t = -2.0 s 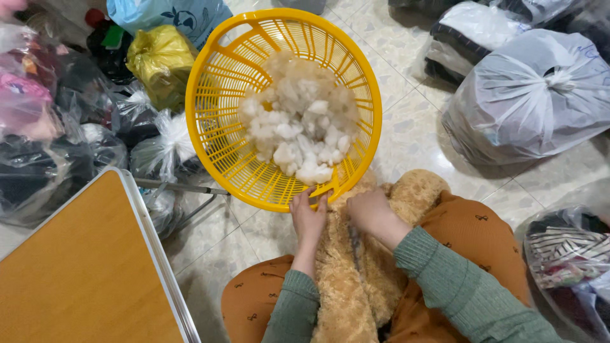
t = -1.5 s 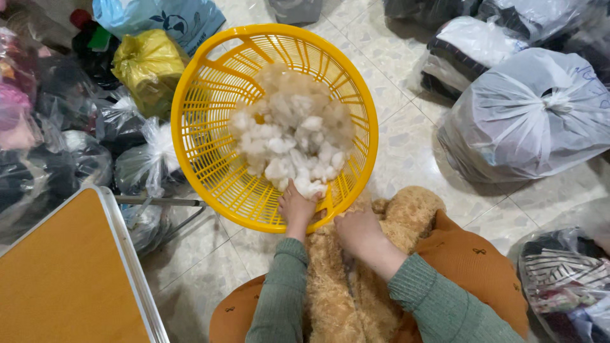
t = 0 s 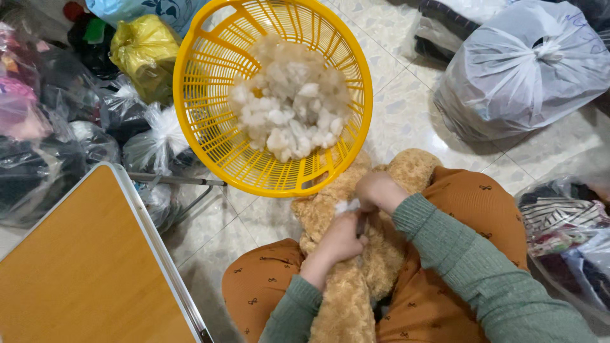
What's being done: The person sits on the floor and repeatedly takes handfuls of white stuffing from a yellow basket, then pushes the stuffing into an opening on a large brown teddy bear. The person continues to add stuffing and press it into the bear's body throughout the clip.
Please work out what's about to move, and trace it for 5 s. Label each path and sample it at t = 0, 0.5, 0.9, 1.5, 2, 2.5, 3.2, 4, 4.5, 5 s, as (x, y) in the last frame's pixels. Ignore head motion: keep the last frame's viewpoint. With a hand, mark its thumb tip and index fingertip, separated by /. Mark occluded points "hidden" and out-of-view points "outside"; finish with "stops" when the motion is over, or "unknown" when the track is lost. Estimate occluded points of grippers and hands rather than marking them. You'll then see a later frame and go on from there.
large brown teddy bear: (360, 243) (362, 242) (363, 245) (359, 243) (358, 241) (356, 240) (360, 221) (356, 240) (357, 244) (363, 244)
handful of white stuffing: hidden hidden hidden hidden hidden hidden (280, 143) (320, 169) (344, 196) (362, 192)
left hand: (360, 236)/(360, 220) (369, 220)/(369, 213) (357, 222)/(353, 212) (348, 203)/(328, 171) (323, 207)/(302, 169) (313, 179)/(296, 162) (295, 157)/(280, 146) (301, 166)/(299, 164) (344, 213)/(338, 201) (369, 234)/(371, 214)
right hand: (373, 207)/(372, 203) (368, 214)/(374, 200) (372, 206)/(373, 198) (352, 224)/(347, 213) (368, 209)/(366, 205) (360, 203)/(361, 202) (354, 218)/(355, 216) (358, 200)/(361, 199) (367, 195)/(364, 154) (358, 189)/(357, 143)

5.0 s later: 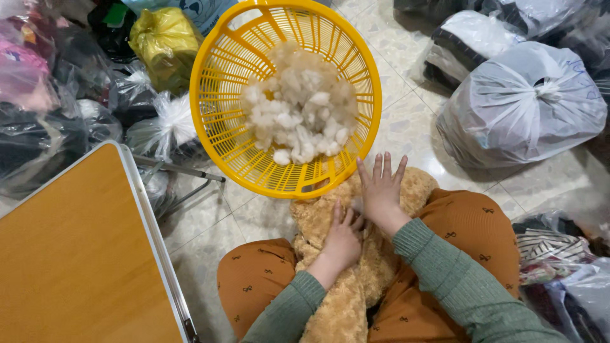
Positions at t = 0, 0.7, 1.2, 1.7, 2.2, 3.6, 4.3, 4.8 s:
large brown teddy bear: (353, 255) (352, 257) (327, 270) (318, 283) (343, 244) (343, 239) (347, 238) (336, 236)
left hand: (359, 247)/(363, 228) (355, 236)/(355, 218) (319, 309)/(301, 259) outside/(251, 319) (267, 248)/(266, 230) (318, 206)/(317, 200) (330, 215)/(320, 197) (320, 221)/(312, 205)
right hand: (354, 201)/(359, 156) (359, 211)/(363, 162) (368, 200)/(380, 166) (391, 199)/(387, 164) (399, 196)/(398, 160) (380, 229)/(374, 195) (378, 203)/(387, 180) (341, 243)/(341, 222)

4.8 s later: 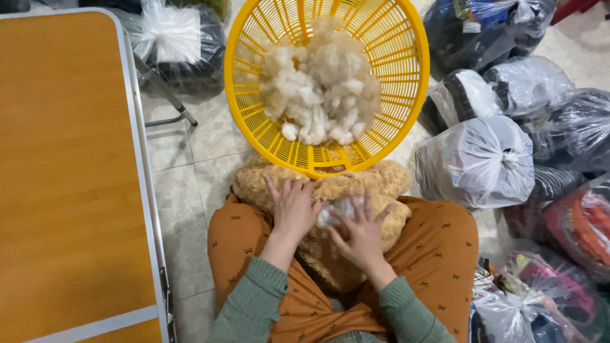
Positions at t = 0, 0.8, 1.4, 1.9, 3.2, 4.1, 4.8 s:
large brown teddy bear: (329, 221) (323, 220) (335, 216) (324, 217) (316, 212) (327, 230) (320, 230)
handful of white stuffing: hidden hidden hidden hidden (357, 108) (345, 212) hidden
left hand: (319, 202)/(316, 183) (317, 202)/(314, 187) (341, 191)/(343, 177) (330, 205)/(327, 187) (329, 205)/(322, 163) (327, 202)/(322, 196) (329, 199)/(324, 196)
right hand: (330, 229)/(338, 210) (311, 260)/(314, 237) (348, 251)/(342, 233) (332, 241)/(330, 230) (357, 110)/(363, 108) (357, 213)/(361, 212) (341, 206)/(346, 184)

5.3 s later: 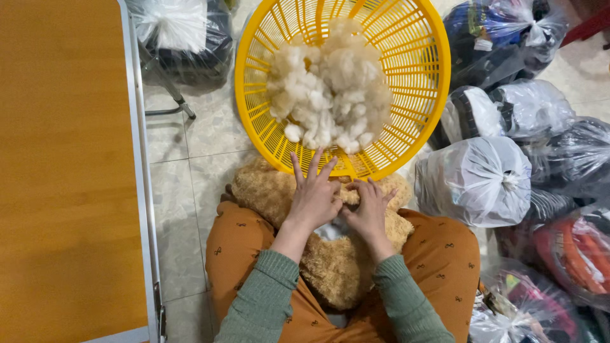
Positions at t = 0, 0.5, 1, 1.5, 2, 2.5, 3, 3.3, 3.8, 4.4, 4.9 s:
handful of white stuffing: hidden hidden hidden hidden hidden (354, 142) (361, 142) (374, 170) (348, 214) (347, 210) hidden
left hand: (337, 201)/(334, 198) (335, 199)/(334, 196) (336, 198)/(335, 193) (337, 204)/(332, 171) (332, 208)/(328, 167) (332, 208)/(328, 169) (334, 209)/(327, 173) (327, 206)/(325, 172) (332, 200)/(328, 174) (329, 202)/(327, 179) (329, 202)/(330, 179)
right hand: (343, 208)/(350, 188) (339, 204)/(344, 189) (351, 212)/(365, 191) (354, 207)/(366, 188) (340, 164)/(349, 148) (338, 165)/(347, 149) (361, 169)/(363, 154) (381, 202)/(381, 187) (346, 228)/(350, 230) (338, 234)/(336, 229) (336, 228)/(369, 204)

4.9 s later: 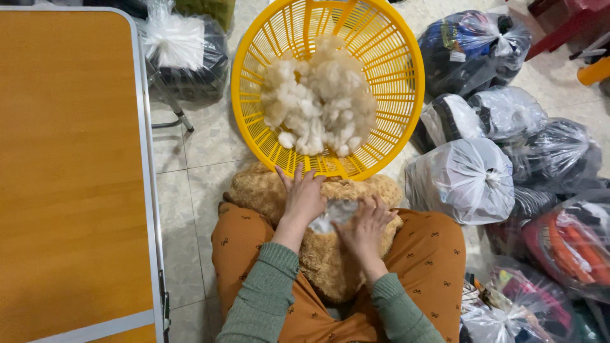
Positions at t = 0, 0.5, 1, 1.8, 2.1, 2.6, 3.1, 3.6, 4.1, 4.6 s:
large brown teddy bear: (324, 229) (326, 229) (325, 228) (326, 230) (324, 229) (327, 229) (326, 230) (329, 232) (328, 222) (319, 216)
right hand: (332, 224)/(360, 200) (344, 220)/(368, 182) (334, 206)/(360, 181) (345, 207)/(359, 186) (344, 211)/(354, 189) (346, 208)/(364, 187) (359, 225)/(372, 191) (356, 186)/(368, 165) (339, 147)/(359, 121) (329, 114)/(341, 93)

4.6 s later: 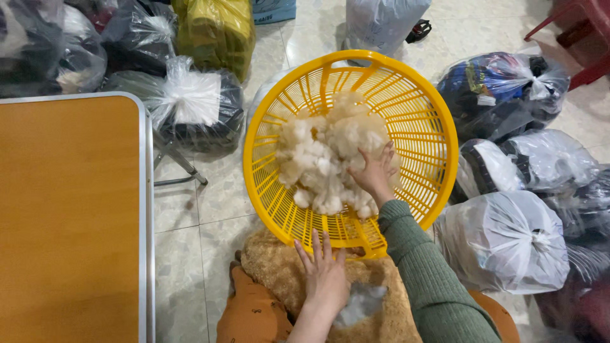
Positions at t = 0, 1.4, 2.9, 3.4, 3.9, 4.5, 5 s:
large brown teddy bear: (338, 300) (350, 319) (348, 319) (348, 314) (348, 316) (349, 311) (346, 317)
handful of white stuffing: (365, 152) (382, 311) (367, 294) hidden hidden hidden hidden
left hand: (343, 285)/(339, 248) (349, 280)/(336, 252) (340, 273)/(347, 251) (342, 274)/(346, 254) (342, 274)/(346, 252) (341, 274)/(346, 254) (346, 275)/(347, 259)
right hand: (348, 170)/(361, 147) (413, 339)/(416, 323) (366, 310)/(370, 303) (391, 305)/(413, 266) (384, 297)/(412, 262) (383, 285)/(404, 260) (373, 294)/(412, 254)

